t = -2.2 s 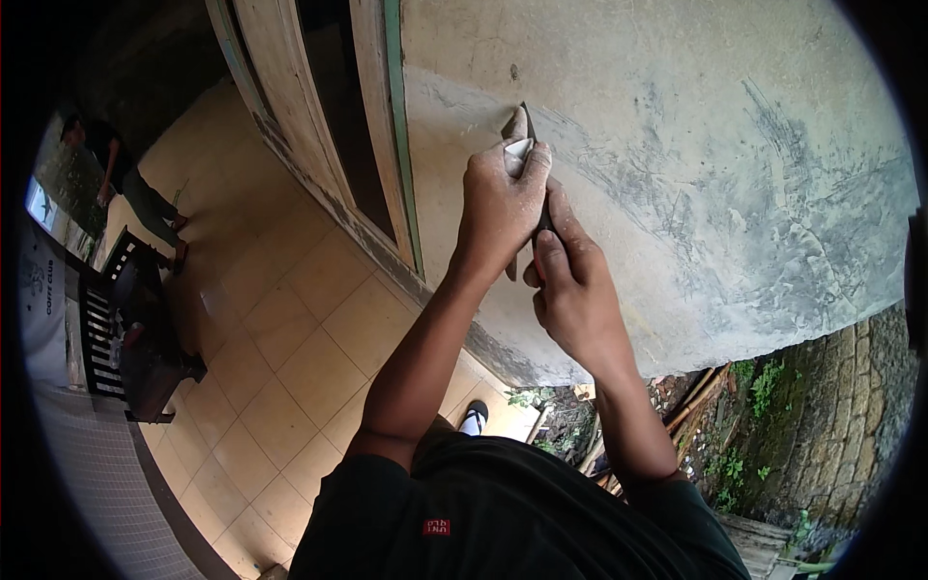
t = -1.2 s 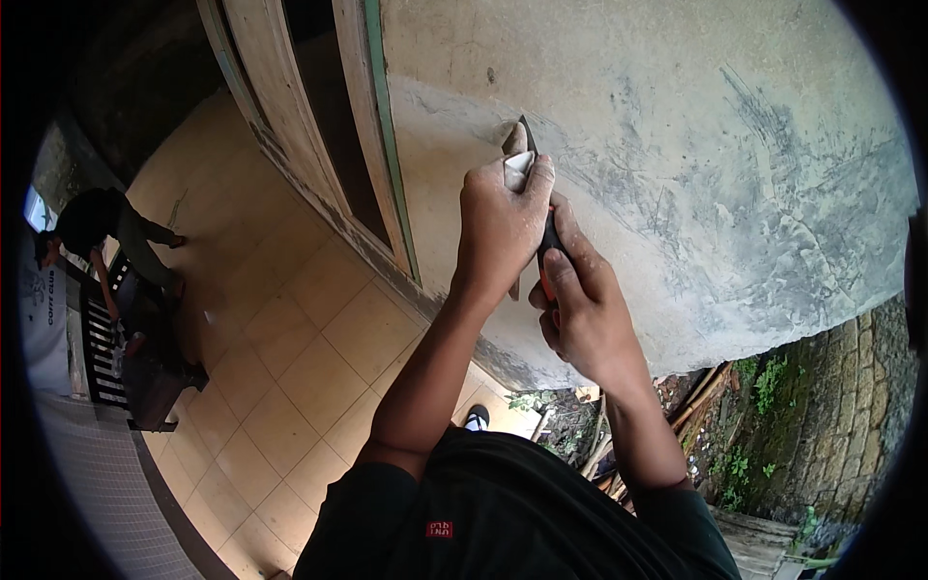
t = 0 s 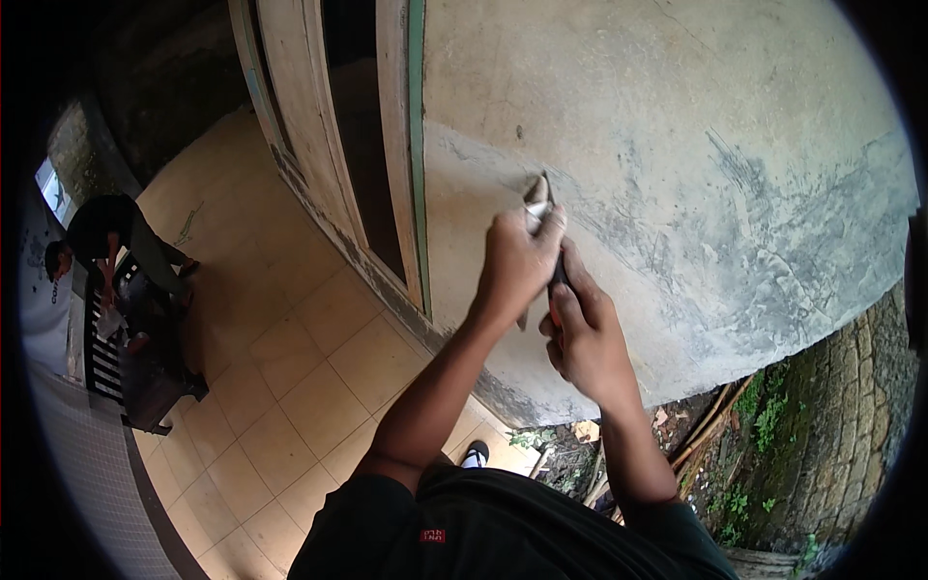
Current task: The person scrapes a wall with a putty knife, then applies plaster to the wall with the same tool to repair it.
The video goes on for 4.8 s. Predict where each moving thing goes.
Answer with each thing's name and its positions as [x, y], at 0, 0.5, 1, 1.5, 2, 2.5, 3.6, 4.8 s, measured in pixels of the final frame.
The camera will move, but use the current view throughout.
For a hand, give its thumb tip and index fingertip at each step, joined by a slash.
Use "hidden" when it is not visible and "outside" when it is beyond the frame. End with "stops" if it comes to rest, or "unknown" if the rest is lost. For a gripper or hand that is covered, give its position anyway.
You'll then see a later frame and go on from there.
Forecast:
putty knife with red and black handle: [560, 261] [541, 236] [530, 225] [555, 252] [517, 210] [511, 209] [506, 217] [484, 339]
folded whitish sandpaper: [536, 216] [515, 190] [504, 185] [531, 209] [489, 171] [481, 171] [479, 176] [399, 253]
left hand: [555, 206]/[551, 233] [534, 181]/[533, 205] [524, 177]/[523, 204] [547, 200]/[543, 228] [508, 162]/[512, 187] [501, 166]/[502, 180] [496, 165]/[500, 187] [410, 217]/[419, 239]
right hand: [551, 278]/[551, 234] [548, 251]/[543, 217] [532, 252]/[537, 212] [554, 275]/[556, 232] [520, 235]/[518, 206] [517, 233]/[514, 202] [510, 232]/[512, 195] [466, 375]/[491, 353]

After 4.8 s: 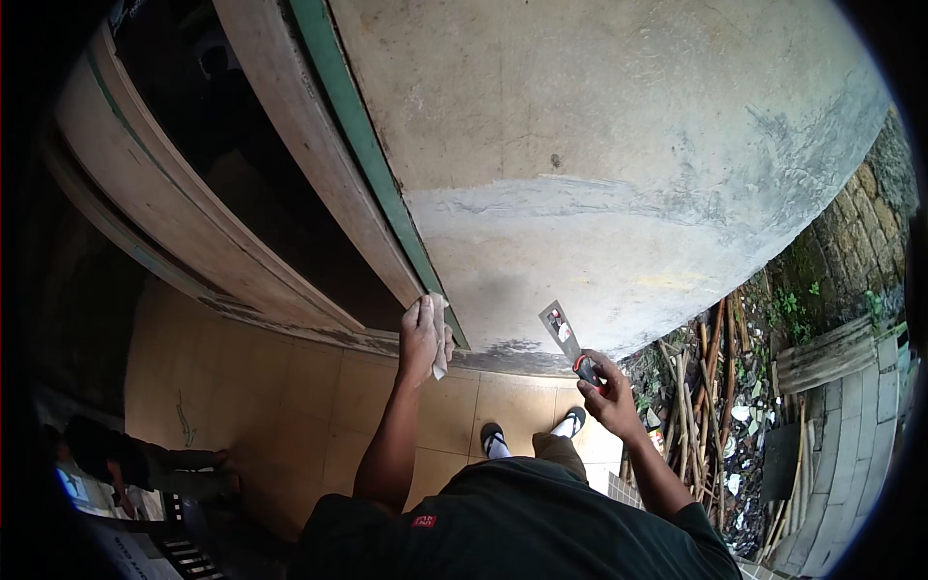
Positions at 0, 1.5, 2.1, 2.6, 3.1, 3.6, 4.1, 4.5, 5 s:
putty knife with red and black handle: [570, 348] [605, 269] [592, 263] [588, 258] [588, 255] [589, 264] [585, 242] [584, 241] [584, 264]
folded whitish sandpaper: [439, 333] [576, 261] [552, 242] [547, 236] [546, 230] [550, 243] [543, 218] [542, 216] [544, 242]
left hand: [425, 296]/[445, 307] [599, 239]/[569, 204] [579, 221]/[580, 243] [577, 212]/[580, 233] [573, 207]/[575, 230] [573, 214]/[573, 236] [572, 192]/[577, 216] [571, 190]/[576, 216] [570, 215]/[571, 227]
right hand: [580, 386]/[583, 354] [604, 308]/[595, 272] [599, 299]/[583, 300] [594, 294]/[581, 298] [592, 292]/[577, 291] [590, 300]/[576, 301] [587, 281]/[572, 278] [587, 279]/[572, 280] [584, 298]/[573, 301]

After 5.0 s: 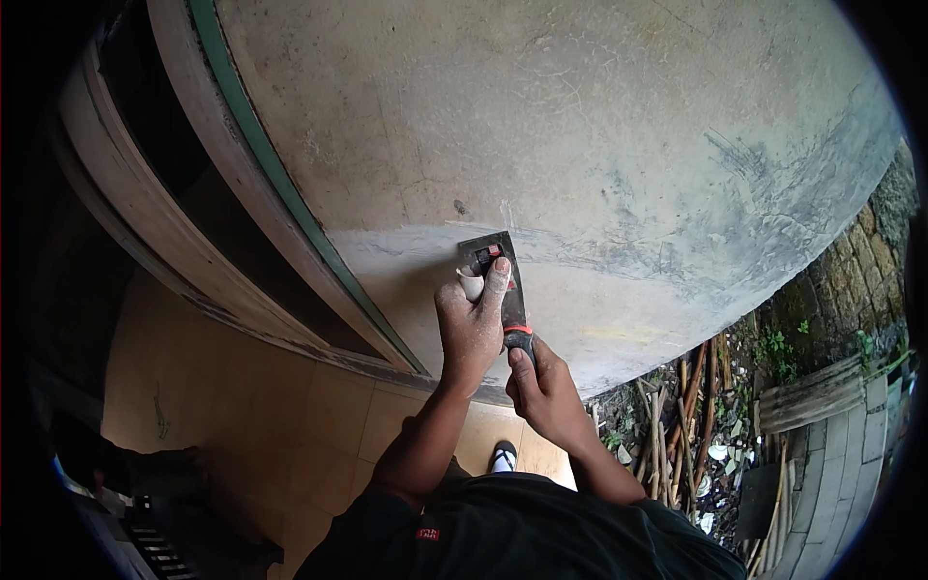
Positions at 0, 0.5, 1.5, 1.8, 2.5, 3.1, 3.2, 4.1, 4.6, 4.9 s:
putty knife with red and black handle: [515, 312] [508, 294] [506, 293] [505, 285] [501, 288] [494, 292] [495, 294] [489, 288] [487, 306] [484, 307]
folded whitish sandpaper: [471, 286] [463, 265] [460, 262] [459, 254] [454, 257] [449, 263] [449, 265] [443, 260] [444, 283] [440, 284]
left hand: [500, 258]/[506, 269] [493, 240]/[502, 265] [491, 235]/[494, 262] [492, 231]/[493, 258] [484, 226]/[487, 259] [480, 236]/[487, 258] [477, 237]/[486, 261] [471, 232]/[479, 250] [467, 252]/[477, 271] [461, 253]/[466, 285]
right hand: [511, 349]/[504, 349] [506, 339]/[502, 333] [501, 341]/[496, 336] [498, 330]/[491, 325] [494, 340]/[492, 329] [489, 336]/[489, 325] [488, 338]/[489, 327] [484, 336]/[484, 327] [485, 344]/[488, 336] [484, 346]/[480, 339]

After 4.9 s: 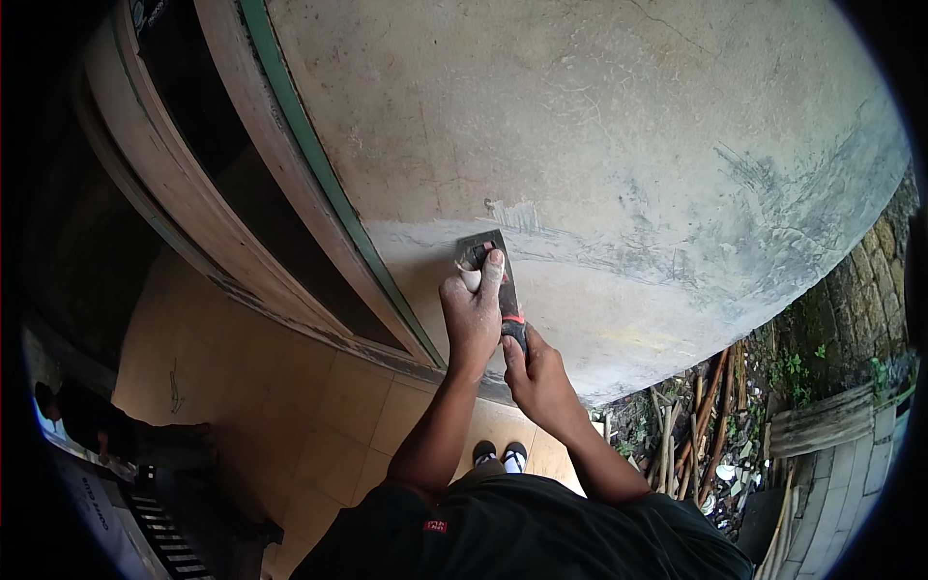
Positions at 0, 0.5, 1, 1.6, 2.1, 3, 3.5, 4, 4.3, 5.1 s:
putty knife with red and black handle: [509, 303] [511, 287] [510, 301] [518, 301] [525, 299] [530, 311] [546, 307] [550, 307] [557, 301] [557, 328]
folded whitish sandpaper: [470, 278] [470, 258] [476, 269] [485, 266] [491, 263] [496, 279] [513, 260] [514, 266] [522, 262] [529, 289]
left hand: [491, 252]/[494, 281] [499, 239]/[506, 253] [503, 244]/[508, 266] [515, 242]/[515, 255] [522, 241]/[520, 255] [525, 258]/[524, 269] [551, 239]/[552, 258] [550, 240]/[553, 263] [560, 241]/[557, 254] [563, 264]/[561, 276]
right hand: [506, 340]/[503, 334] [502, 329]/[504, 324] [499, 334]/[497, 332] [502, 331]/[496, 330] [505, 331]/[497, 325] [518, 340]/[514, 338] [558, 336]/[525, 341] [560, 327]/[526, 354] [565, 322]/[532, 355] [560, 342]/[529, 375]

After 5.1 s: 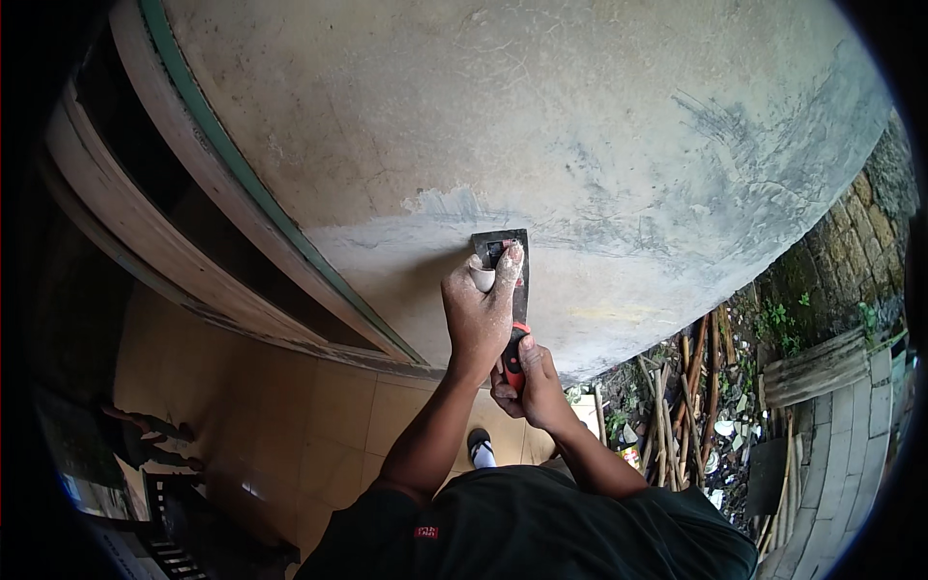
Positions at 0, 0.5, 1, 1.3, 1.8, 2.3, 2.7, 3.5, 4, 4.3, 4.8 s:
putty knife with red and black handle: [519, 315] [528, 302] [520, 283] [519, 294] [521, 282] [516, 281] [504, 288] [497, 351] [459, 374] [458, 386] [443, 366]
folded whitish sandpaper: [481, 277] [485, 260] [475, 236] [475, 244] [481, 228] [477, 221] [462, 229] [406, 360] [424, 370] [440, 385] [392, 353]
left hand: [515, 245]/[516, 257] [521, 231]/[524, 246] [513, 208]/[513, 238] [508, 218]/[512, 243] [511, 208]/[511, 228] [510, 202]/[505, 232] [498, 202]/[498, 241] [422, 352]/[422, 375] [423, 373]/[422, 329] [434, 379]/[451, 337] [423, 358]/[433, 337]
right hand: [525, 330]/[497, 368] [536, 321]/[508, 363] [529, 308]/[503, 354] [531, 312]/[498, 360] [532, 303]/[491, 351] [525, 300]/[491, 349] [514, 304]/[482, 351] [508, 361]/[512, 390] [472, 382]/[465, 411] [467, 398]/[452, 424] [448, 393]/[428, 380]

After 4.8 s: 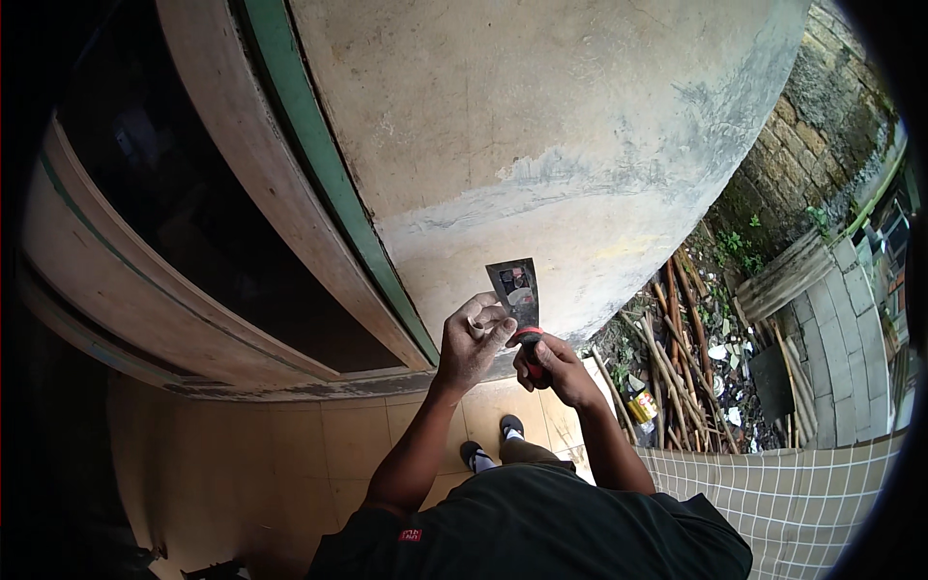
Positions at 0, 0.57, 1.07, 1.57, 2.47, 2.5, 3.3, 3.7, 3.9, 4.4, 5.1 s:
putty knife with red and black handle: [525, 322] [509, 275] [509, 265] [509, 257] [504, 269] [504, 268] [501, 270] [498, 267] [506, 265] [502, 253] [507, 267]
folded whitish sandpaper: [476, 326] [465, 251] [468, 247] [468, 240] [486, 251] [487, 249] [476, 250] [474, 248] [482, 246] [478, 232] [483, 246]
left hand: [511, 317]/[507, 302] [500, 230]/[496, 238] [498, 215]/[494, 228] [494, 213]/[488, 221] [509, 232]/[496, 241] [509, 237]/[495, 245] [501, 235]/[482, 237] [493, 228]/[478, 230] [502, 230]/[487, 231] [501, 220]/[482, 222] [503, 229]/[490, 237]
right hand: [538, 342]/[509, 343] [527, 300]/[504, 316] [521, 282]/[516, 316] [514, 281]/[515, 315] [514, 289]/[504, 318] [515, 291]/[503, 319] [512, 291]/[512, 326] [505, 289]/[509, 317] [514, 290]/[515, 321] [512, 283]/[513, 314] [514, 292]/[515, 322]

